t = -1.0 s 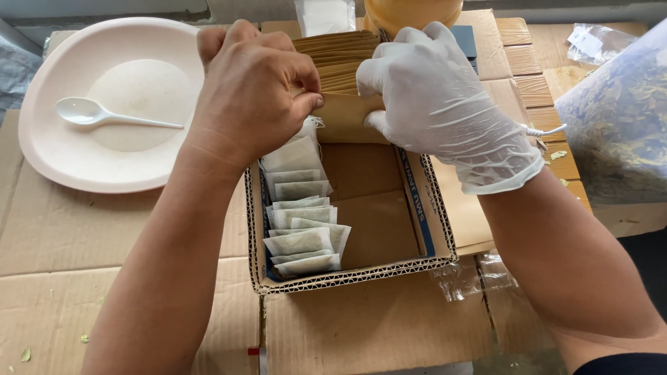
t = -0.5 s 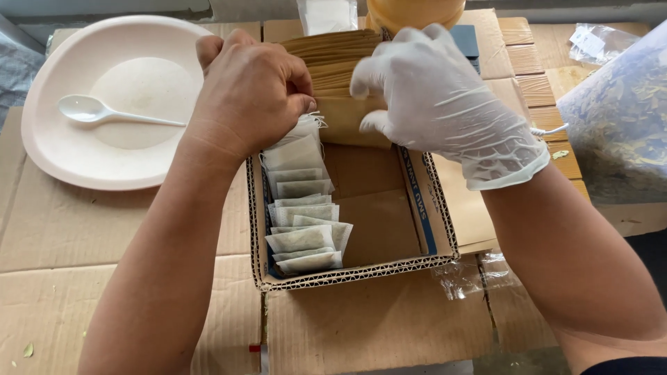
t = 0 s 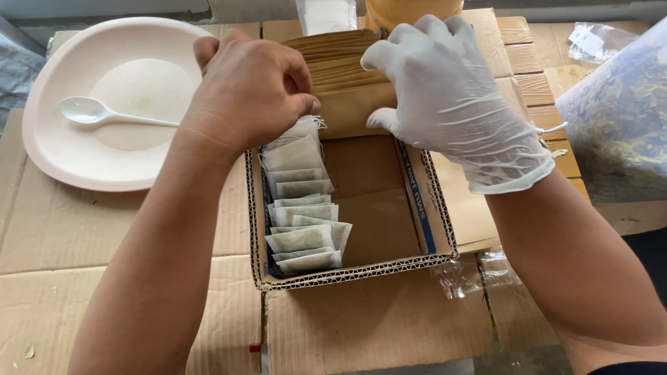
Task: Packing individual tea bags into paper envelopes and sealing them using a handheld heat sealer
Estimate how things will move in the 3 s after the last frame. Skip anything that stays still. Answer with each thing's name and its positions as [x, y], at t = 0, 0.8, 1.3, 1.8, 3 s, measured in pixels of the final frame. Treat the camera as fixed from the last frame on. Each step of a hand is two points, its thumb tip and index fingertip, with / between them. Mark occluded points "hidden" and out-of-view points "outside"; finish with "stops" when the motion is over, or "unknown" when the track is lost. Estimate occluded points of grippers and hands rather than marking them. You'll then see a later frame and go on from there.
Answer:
left hand: [320, 107]/[310, 103] [335, 96]/[327, 106] [334, 106]/[327, 94] [353, 136]/[323, 63] [385, 196]/[306, 116]
right hand: [372, 124]/[372, 70] [385, 111]/[387, 74] [363, 119]/[366, 73] [355, 131]/[347, 80] [332, 182]/[339, 104]

